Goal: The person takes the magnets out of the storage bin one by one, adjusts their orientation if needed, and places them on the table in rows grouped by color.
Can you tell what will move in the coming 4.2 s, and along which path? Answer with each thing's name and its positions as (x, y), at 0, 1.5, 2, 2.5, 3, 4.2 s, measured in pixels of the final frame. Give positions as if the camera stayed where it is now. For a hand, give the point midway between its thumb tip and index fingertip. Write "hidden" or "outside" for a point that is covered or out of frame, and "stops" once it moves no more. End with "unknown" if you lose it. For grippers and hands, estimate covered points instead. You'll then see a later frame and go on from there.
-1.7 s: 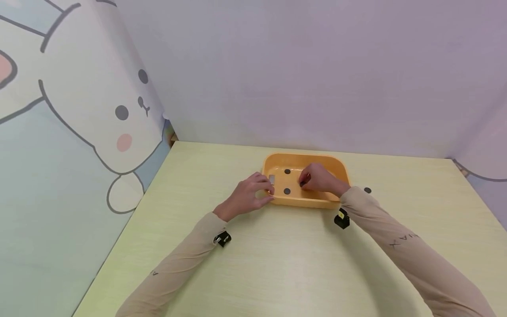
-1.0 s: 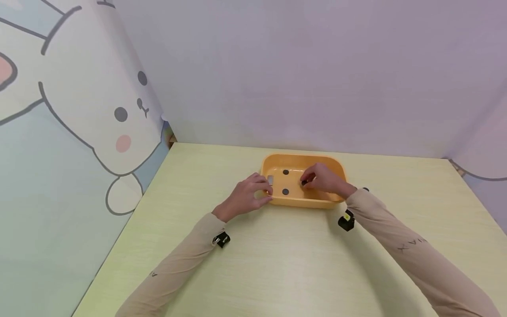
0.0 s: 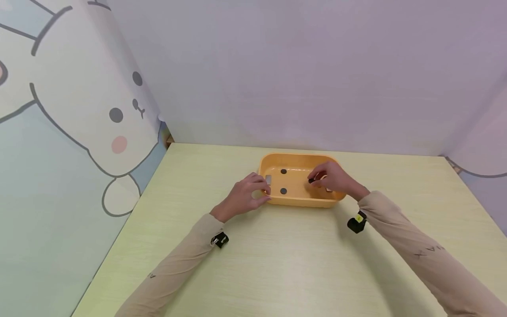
round black magnet: (311, 180) (330, 177) (337, 176) (347, 178) (355, 180) (371, 177)
right hand: (312, 183) (332, 179) (339, 179) (349, 180) (358, 183) (374, 180)

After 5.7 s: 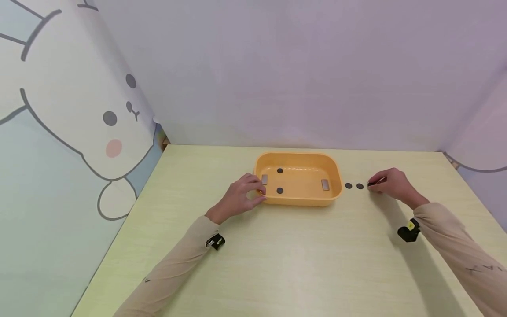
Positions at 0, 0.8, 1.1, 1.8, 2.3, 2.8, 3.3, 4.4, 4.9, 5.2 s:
right hand: (372, 187) (374, 189) (375, 184) (369, 177) (362, 174) (353, 172) (344, 172) (322, 175) (313, 179) (309, 181)

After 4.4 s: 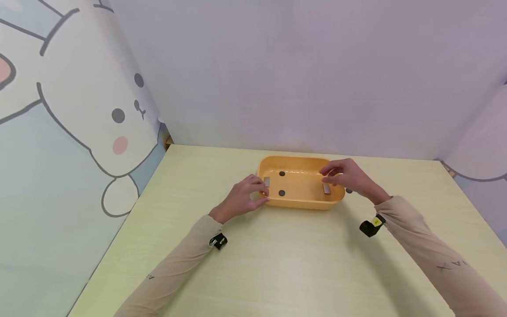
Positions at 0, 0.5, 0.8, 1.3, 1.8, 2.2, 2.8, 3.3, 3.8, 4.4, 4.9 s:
right hand: (324, 178) (315, 182) (311, 183) (305, 184) (297, 186) (289, 188) (281, 194) (279, 196) (281, 197) (281, 198) (284, 195)

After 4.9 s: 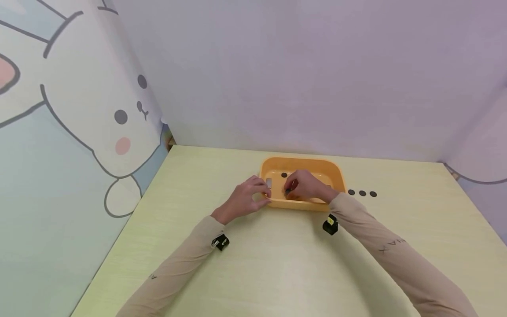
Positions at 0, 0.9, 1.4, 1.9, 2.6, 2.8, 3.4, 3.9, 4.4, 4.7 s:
round black magnet: (288, 191) (300, 188) (307, 188) (315, 187) (326, 187) (330, 188) (342, 188) (350, 188) (361, 188) (367, 189)
right hand: (287, 195) (301, 192) (308, 191) (315, 191) (327, 191) (330, 191) (342, 192) (350, 193) (362, 192) (368, 193)

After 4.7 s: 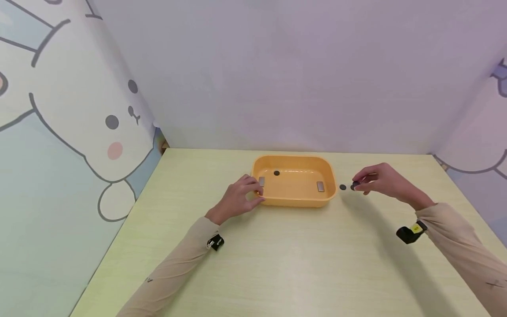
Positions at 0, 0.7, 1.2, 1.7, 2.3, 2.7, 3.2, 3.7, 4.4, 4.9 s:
round black magnet: (356, 183) (367, 184) (372, 183) (375, 184) (375, 185) stops
right hand: (358, 187) (370, 186) (374, 186) (378, 187) (378, 189) (378, 191) (377, 191) (376, 191) (376, 182) (363, 176)

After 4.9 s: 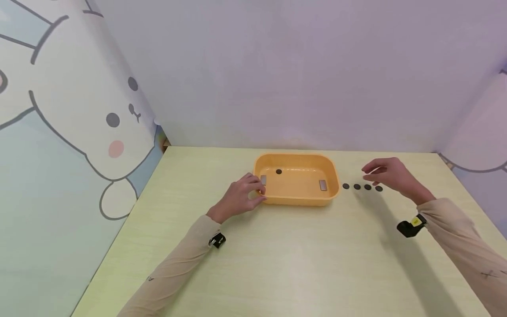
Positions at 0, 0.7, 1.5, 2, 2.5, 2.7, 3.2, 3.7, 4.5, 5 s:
right hand: (367, 175) (351, 171) (333, 171) (325, 169) (316, 167) (313, 166) (301, 167) (290, 170) (280, 172) (278, 175)

